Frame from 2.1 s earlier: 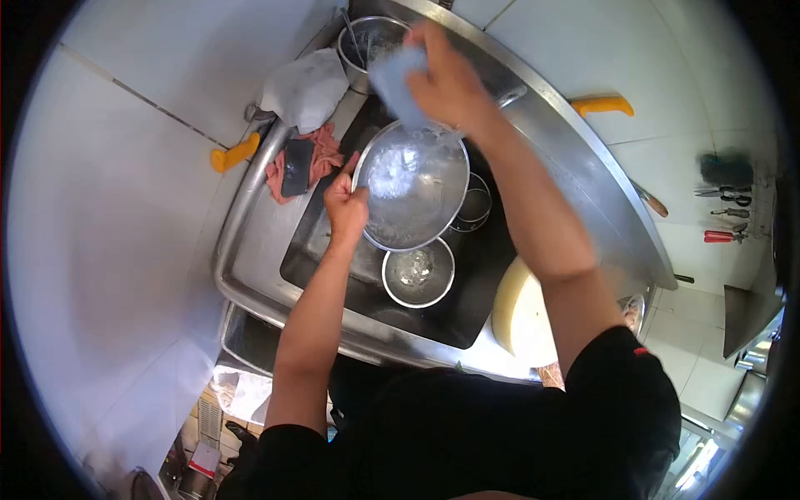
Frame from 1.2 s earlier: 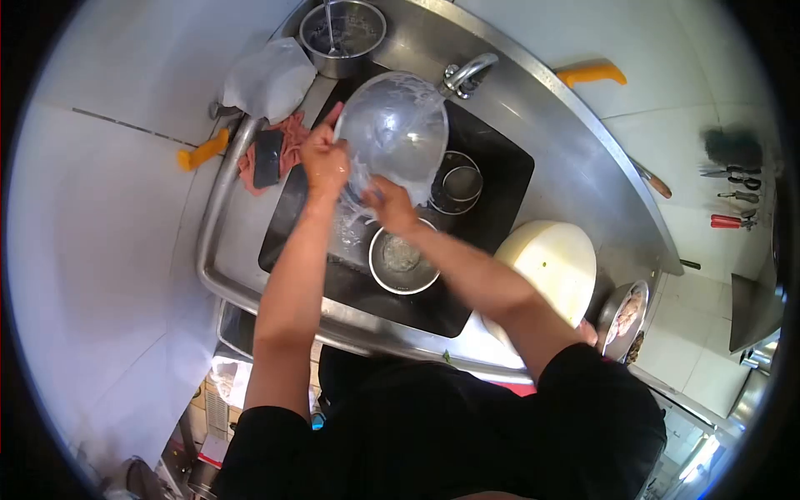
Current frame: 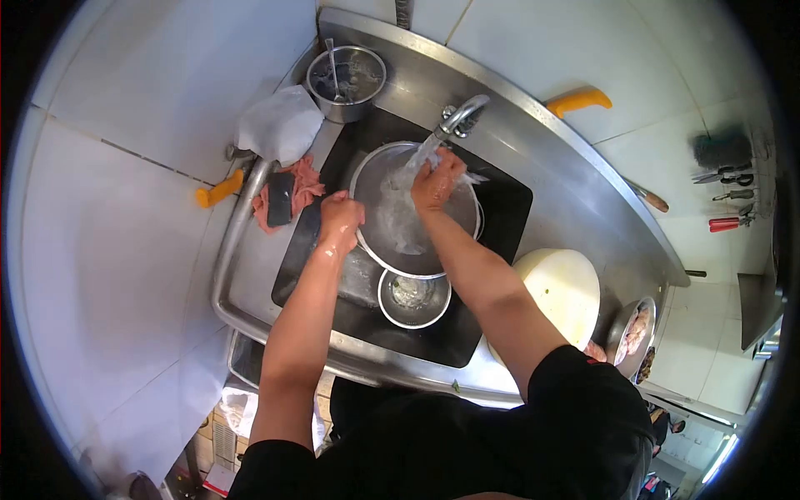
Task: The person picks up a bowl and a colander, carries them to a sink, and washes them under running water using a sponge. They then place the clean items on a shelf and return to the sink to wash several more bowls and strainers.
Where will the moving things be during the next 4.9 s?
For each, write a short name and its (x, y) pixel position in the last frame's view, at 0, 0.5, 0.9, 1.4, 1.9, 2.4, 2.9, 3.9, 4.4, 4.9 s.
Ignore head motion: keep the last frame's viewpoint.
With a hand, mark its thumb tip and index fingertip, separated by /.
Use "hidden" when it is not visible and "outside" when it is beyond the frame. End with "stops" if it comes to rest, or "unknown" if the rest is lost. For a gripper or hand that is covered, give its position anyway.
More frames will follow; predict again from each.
large steel mixing bowl: (412, 210) (391, 222) (391, 211) (399, 197) (425, 189) (417, 183) (404, 218) (420, 188) (419, 198) (432, 217)
blue and green sponge: (434, 161) (435, 172) (436, 181) (391, 247) (382, 229) (372, 208) (409, 151) (453, 243) (436, 247) hidden
left hand: (360, 206)/(360, 198) (337, 209)/(335, 208) (337, 205)/(330, 196) (343, 199)/(334, 195) (378, 171)/(373, 172) (371, 170)/(368, 170) (353, 211)/(357, 198) (368, 192)/(363, 189) (378, 214)/(374, 216) (383, 229)/(381, 215)
right hand: (422, 163)/(436, 152) (430, 202)/(417, 192) (436, 181)/(431, 171) (402, 238)/(397, 222) (374, 182)/(385, 171) (373, 224)/(379, 212) (421, 168)/(409, 155) (450, 225)/(446, 224) (433, 233)/(445, 239) (393, 198)/(406, 184)

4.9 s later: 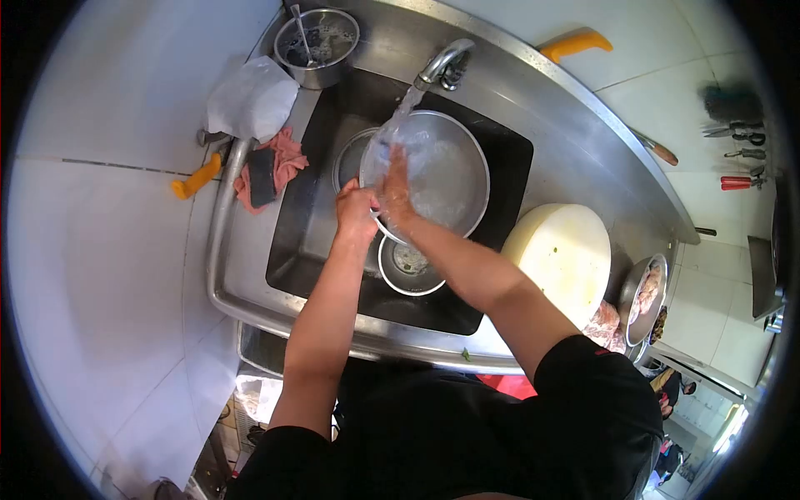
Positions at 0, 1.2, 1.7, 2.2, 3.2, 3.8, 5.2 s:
large steel mixing bowl: (425, 177) (400, 164) (414, 150) (415, 154) (405, 142) (401, 149) (371, 148)
blue and green sponge: hidden hidden (382, 153) (460, 185) (317, 42) stops
left hand: (373, 194)/(368, 180) (337, 131)/(357, 151) (338, 134)/(362, 146) (395, 108)/(386, 129) (357, 217)/(345, 179) (302, 268)/(272, 237) (238, 239)/(240, 226)
right hand: (382, 161)/(394, 144) (392, 112)/(391, 100) (389, 177)/(383, 154) (451, 190)/(455, 170) (442, 206)/(461, 183) (442, 214)/(462, 193) (431, 215)/(469, 184)

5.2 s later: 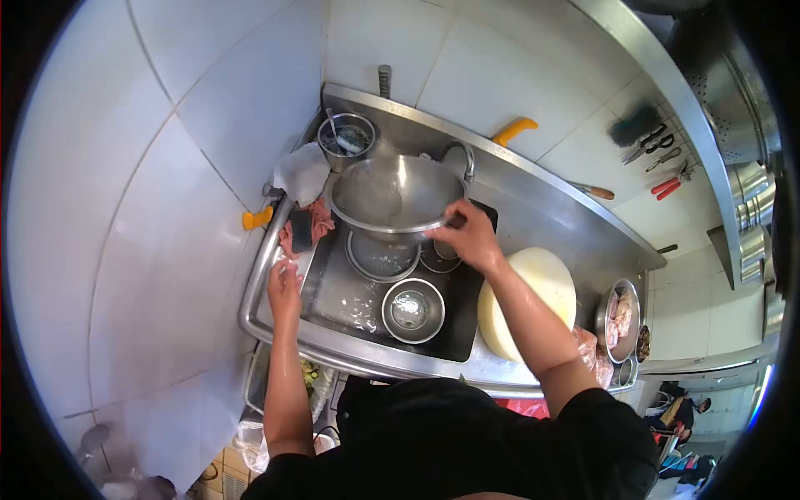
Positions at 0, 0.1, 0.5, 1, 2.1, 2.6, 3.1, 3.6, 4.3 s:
large steel mixing bowl: (395, 197) (382, 174) (376, 90) (376, 134) hidden hidden hidden hidden hidden
perforated steel colander: (382, 247) (382, 247) (382, 247) (382, 247) (382, 247) (382, 247) (383, 243) (408, 231) (439, 223)
left hand: (291, 262)/(289, 257) (282, 280)/(283, 273) (282, 316)/(284, 309) (291, 340)/(285, 325) unknown
right hand: (429, 232)/(448, 217) (412, 204)/(436, 183) (380, 115)/(380, 83) (408, 176)/(431, 144) unknown

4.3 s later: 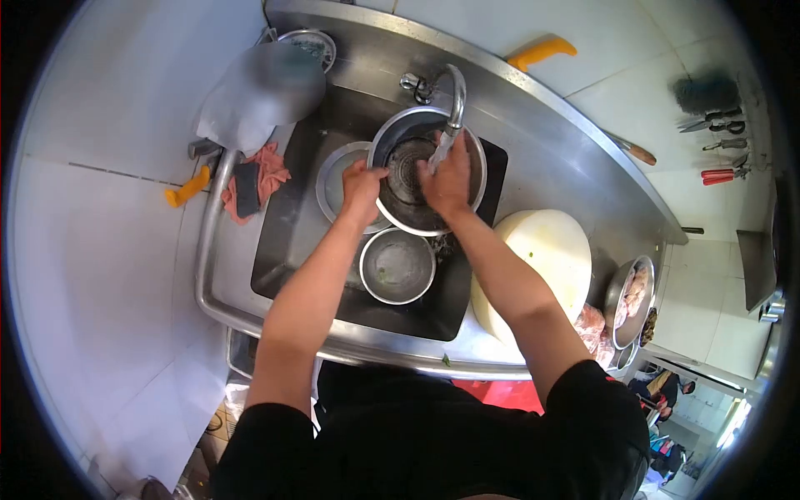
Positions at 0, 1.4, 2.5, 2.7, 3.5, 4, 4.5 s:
perforated steel colander: (426, 170) (586, 256) stops
smaller perforated steel colander: (398, 265) (402, 270) (427, 145) (391, 150) (442, 183) (602, 256) (579, 269)
left hand: (387, 161)/(392, 155) (381, 253)/(377, 246) (379, 165)/(368, 155) (354, 159)/(347, 154) (440, 145)/(431, 138) (376, 246)/(370, 246) (387, 295)/(383, 281)
right hand: (424, 159)/(443, 131) (565, 293)/(575, 291) (384, 159)/(387, 139) (402, 203)/(393, 186) (487, 182)/(462, 185) (601, 288)/(600, 292) (544, 292)/(555, 284)

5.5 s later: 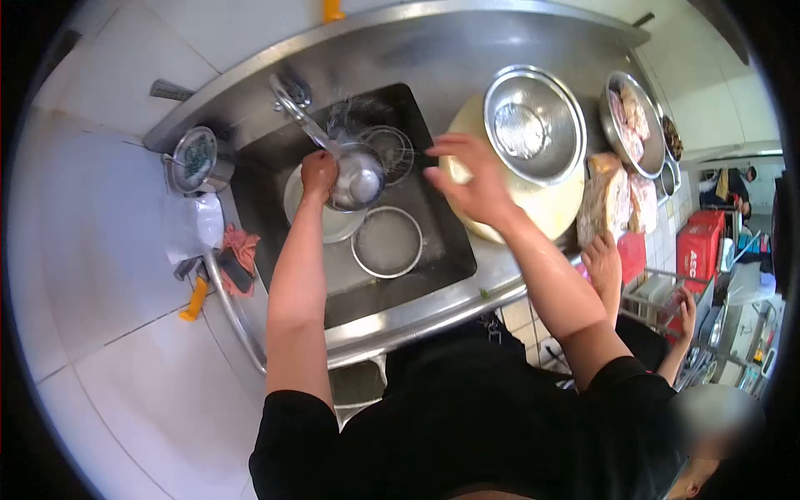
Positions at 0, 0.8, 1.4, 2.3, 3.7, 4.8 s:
small steel bowl: (354, 176) (335, 174) (342, 160) (345, 225) hidden hidden
left hand: (338, 144)/(334, 156) (298, 161)/(314, 170) (350, 194)/(350, 189) (315, 227)/(339, 238) unknown
right hand: (434, 169)/(435, 142) (326, 141)/(323, 144) (357, 166)/(354, 170) (356, 195)/(371, 194) unknown

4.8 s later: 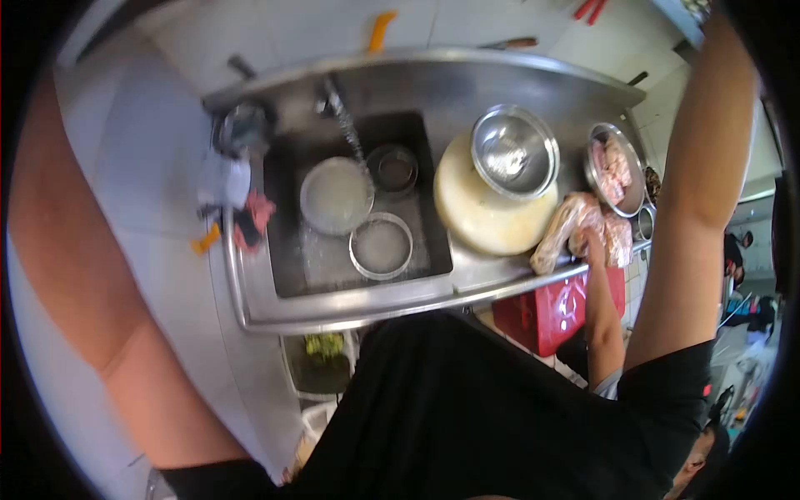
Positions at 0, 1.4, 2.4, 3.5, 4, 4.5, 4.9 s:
blue and green sponge: (242, 127) (242, 127) hidden (330, 185) (366, 180) (375, 205) (259, 115)
round wire mesh strainer: (380, 246) (350, 187) (350, 175) (354, 167) (333, 189) (356, 187) (385, 167)

